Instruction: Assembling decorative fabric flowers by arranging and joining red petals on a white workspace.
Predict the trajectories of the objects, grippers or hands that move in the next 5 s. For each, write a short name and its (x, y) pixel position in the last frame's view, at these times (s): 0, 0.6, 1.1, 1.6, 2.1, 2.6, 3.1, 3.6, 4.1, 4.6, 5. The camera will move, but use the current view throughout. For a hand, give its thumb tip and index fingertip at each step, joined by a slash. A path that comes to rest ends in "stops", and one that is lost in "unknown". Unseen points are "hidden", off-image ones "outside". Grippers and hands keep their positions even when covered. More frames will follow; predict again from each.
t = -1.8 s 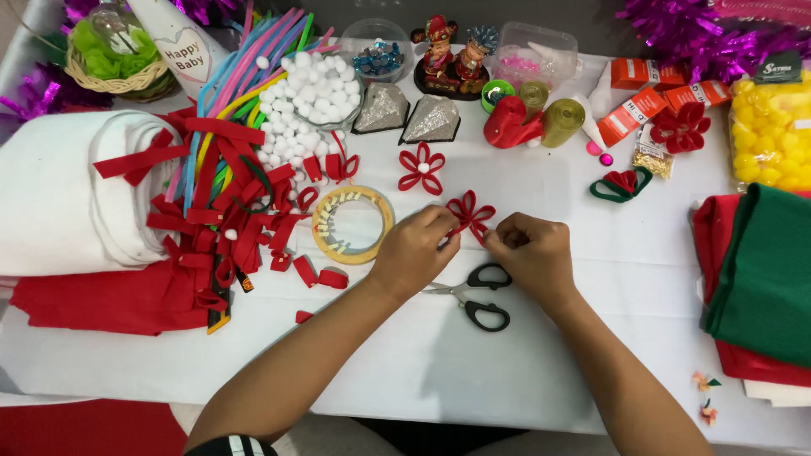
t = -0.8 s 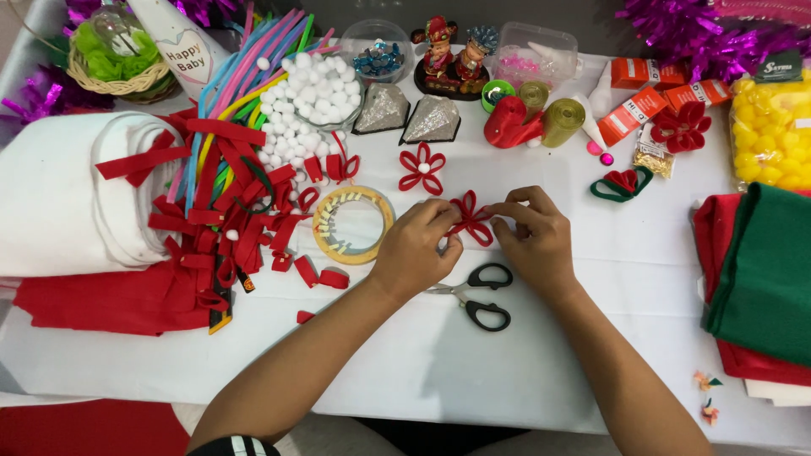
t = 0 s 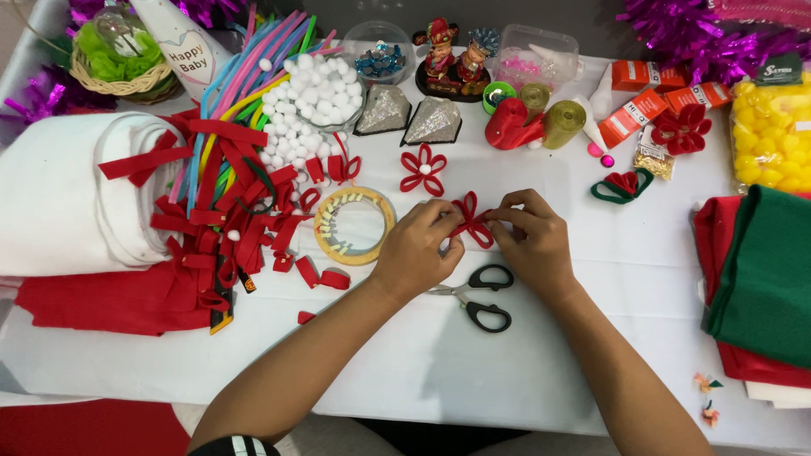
left hand: (453, 235)/(462, 218) (452, 233)/(462, 215) (454, 234)/(463, 219) (453, 234)/(463, 220) (452, 234)/(463, 220) (453, 235)/(463, 223) (442, 231)/(457, 203) (438, 228)/(456, 200) (434, 227)/(453, 198) (437, 228)/(452, 198) (446, 232)/(453, 205)
right hand: (495, 221)/(491, 216) (490, 231)/(499, 236) (490, 229)/(499, 235) (486, 231)/(501, 229) (485, 236)/(489, 241) (480, 232)/(484, 236) (506, 217)/(500, 217) (497, 212)/(485, 208) (480, 220)/(470, 212) (480, 220)/(475, 212) (477, 218)/(477, 218)

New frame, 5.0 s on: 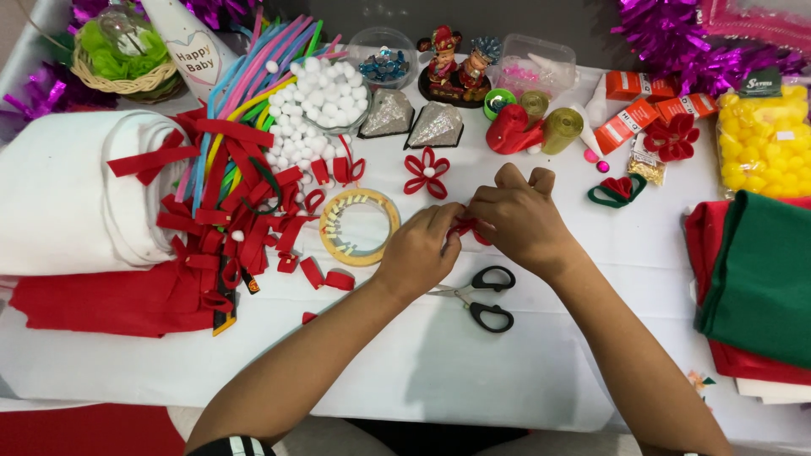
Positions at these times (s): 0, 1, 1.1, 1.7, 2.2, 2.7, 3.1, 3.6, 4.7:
red felt loop flower: (470, 223) (472, 204) (472, 203) (473, 188) (477, 187) (477, 187) (478, 187) (478, 187) (471, 188)
left hand: (452, 234)/(459, 207) (430, 228)/(450, 202) (432, 228)/(452, 201) (430, 229)/(451, 204) (436, 233)/(460, 206) stops
right hand: (481, 220)/(481, 221) (482, 201)/(483, 203) (483, 202)/(482, 202) (484, 186)/(482, 186) (516, 173)/(508, 165) (502, 176)/(496, 170) (498, 175)/(491, 170) (495, 171)/(490, 170) (455, 177)/(473, 170)

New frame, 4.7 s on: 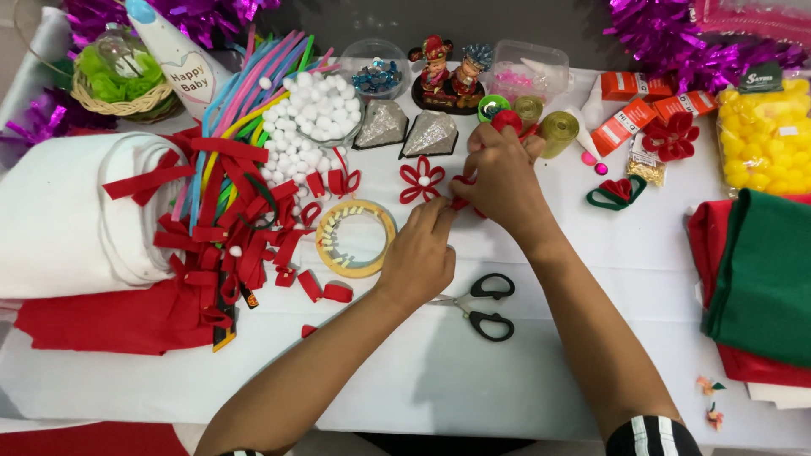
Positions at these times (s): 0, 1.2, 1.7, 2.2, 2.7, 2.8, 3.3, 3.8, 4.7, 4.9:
left hand: (439, 246)/(452, 213) (442, 244)/(456, 208) (440, 244)/(455, 206) (440, 245)/(454, 204) (442, 244)/(458, 206) (440, 244)/(458, 206) (439, 244)/(460, 208) (440, 244)/(459, 209) (444, 244)/(468, 234) (446, 242)/(465, 236)
right hand: (454, 184)/(472, 177) (514, 202)/(507, 187) (502, 201)/(514, 195) (472, 206)/(490, 211) (512, 196)/(513, 190) (505, 196)/(506, 187) (502, 190)/(492, 181) (502, 193)/(492, 177) (529, 158)/(526, 150) (457, 152)/(450, 148)

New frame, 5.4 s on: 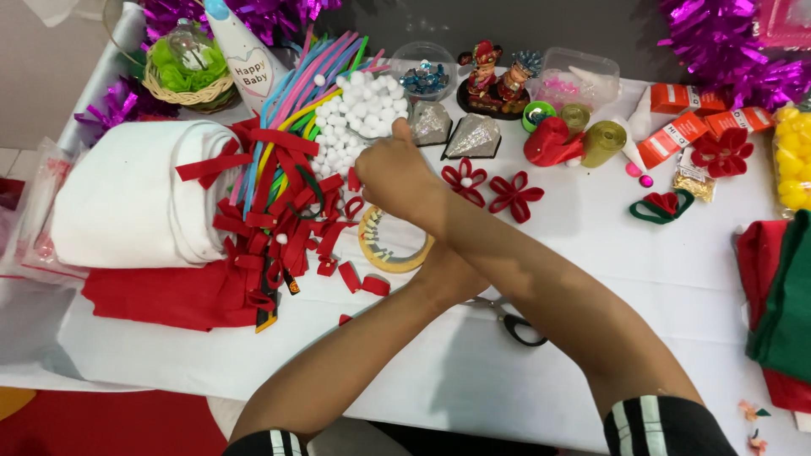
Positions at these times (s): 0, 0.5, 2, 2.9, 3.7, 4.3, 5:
right hand: (374, 190)/(378, 182) (350, 187)/(362, 182) (532, 184)/(529, 185) (542, 201)/(540, 200) (551, 192)/(551, 189) (554, 240)/(553, 234) (530, 346)/(526, 289)

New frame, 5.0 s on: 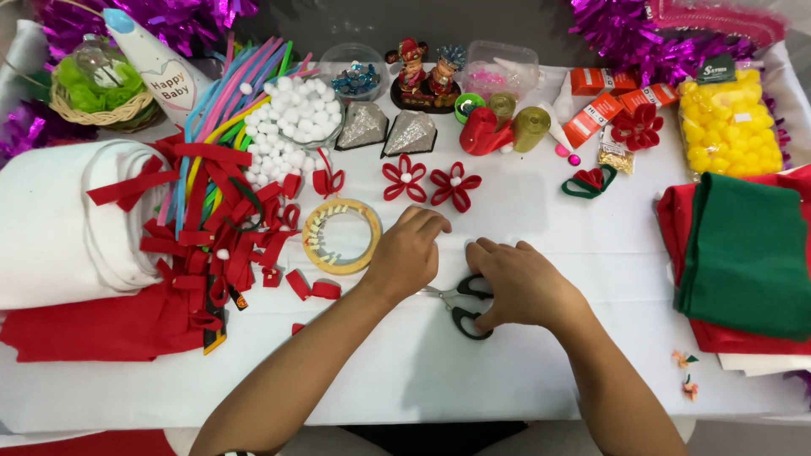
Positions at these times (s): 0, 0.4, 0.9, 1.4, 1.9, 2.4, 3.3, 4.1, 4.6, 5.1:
right hand: (482, 331)/(474, 276) (476, 290)/(486, 262) (466, 244)/(473, 248) (460, 237)/(471, 242) stops

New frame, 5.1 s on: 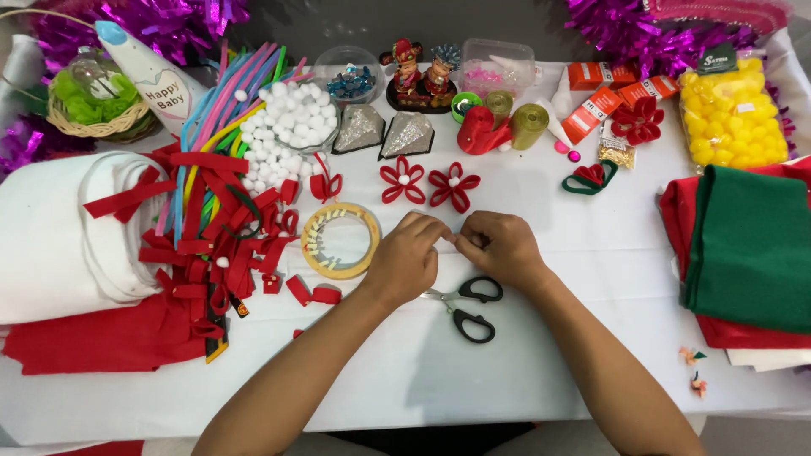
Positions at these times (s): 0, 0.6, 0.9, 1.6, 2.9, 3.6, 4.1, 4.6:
right hand: (457, 234)/(467, 242) (456, 236)/(467, 241) (459, 236)/(469, 241) (460, 233)/(472, 243) (461, 235)/(471, 243) (437, 254)/(457, 265) (285, 306)/(279, 306) (223, 270)/(219, 281)

